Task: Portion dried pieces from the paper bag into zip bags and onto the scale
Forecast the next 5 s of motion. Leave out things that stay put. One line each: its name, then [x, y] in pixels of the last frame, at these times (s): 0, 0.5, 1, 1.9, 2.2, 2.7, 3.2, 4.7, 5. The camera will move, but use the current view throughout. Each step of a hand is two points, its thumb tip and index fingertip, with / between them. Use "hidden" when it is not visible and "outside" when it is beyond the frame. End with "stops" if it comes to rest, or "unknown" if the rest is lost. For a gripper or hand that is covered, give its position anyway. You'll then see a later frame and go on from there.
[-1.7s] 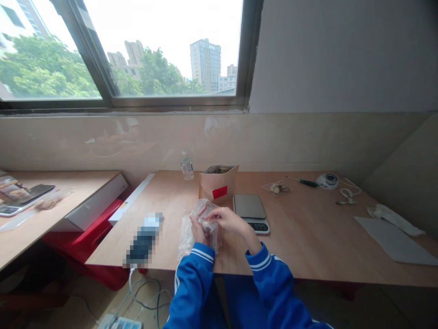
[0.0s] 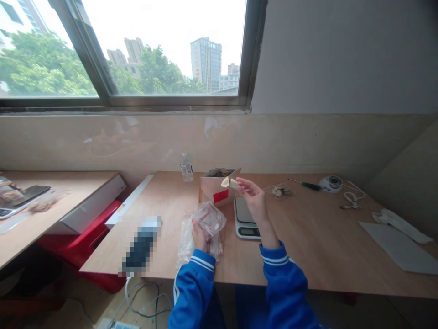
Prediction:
clear plastic zip bag: [209, 220] [208, 220] [223, 223] [232, 236] [218, 234] [205, 235] [205, 234] [230, 240] [230, 240]
pale dried slices: [229, 183] [217, 172] hidden hidden hidden hidden hidden hidden hidden
right hand: [237, 186]/[235, 180] [226, 174]/[221, 173] [226, 223]/[231, 213] [244, 227]/[239, 223] [234, 224]/[229, 221] [237, 230]/[233, 223] [286, 232]/[280, 230] [283, 232]/[277, 231] [283, 233]/[277, 231]

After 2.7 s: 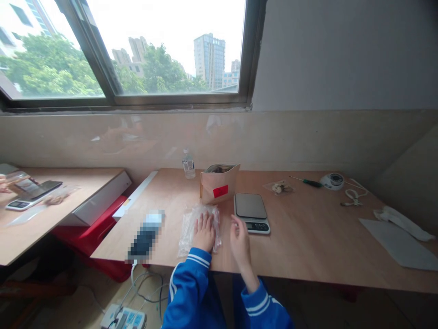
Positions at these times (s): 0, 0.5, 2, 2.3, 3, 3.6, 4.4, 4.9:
clear plastic zip bag: [205, 228] [205, 226] [232, 225] stops
dark brown dried pieces: hidden hidden hidden hidden [253, 201] [256, 211] stops
left hand: [210, 227]/[212, 215] [211, 220]/[212, 215] [230, 180]/[234, 179] unknown
right hand: [234, 223]/[231, 216] [283, 227]/[278, 224] [280, 227]/[274, 226] stops

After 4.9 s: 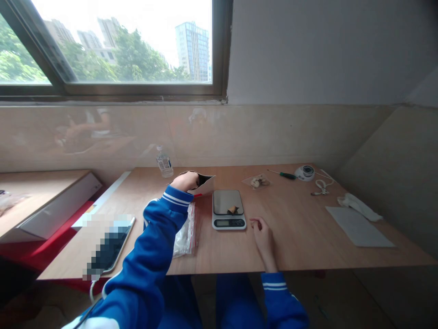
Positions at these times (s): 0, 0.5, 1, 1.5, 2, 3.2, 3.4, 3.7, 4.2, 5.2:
bunch of pale and brown dried pieces: hidden [199, 179] [197, 170] [194, 166] [192, 165] [235, 210] [235, 209] [224, 203] [222, 201] [228, 198]
left hand: [195, 188]/[199, 187] [196, 185]/[201, 185] [194, 168]/[201, 170] [191, 164]/[199, 164] [187, 164]/[195, 161] [232, 209]/[232, 202] [233, 209]/[232, 202] [224, 203]/[221, 197] [219, 200]/[219, 193] [225, 197]/[224, 195]
right hand: [256, 222]/[251, 221] [234, 225]/[230, 211] [240, 218]/[240, 205] [240, 220]/[239, 205] [241, 219]/[243, 204] [237, 222]/[243, 206] [238, 222]/[244, 206] [240, 222]/[243, 206] [242, 220]/[245, 207] [243, 219]/[244, 207]

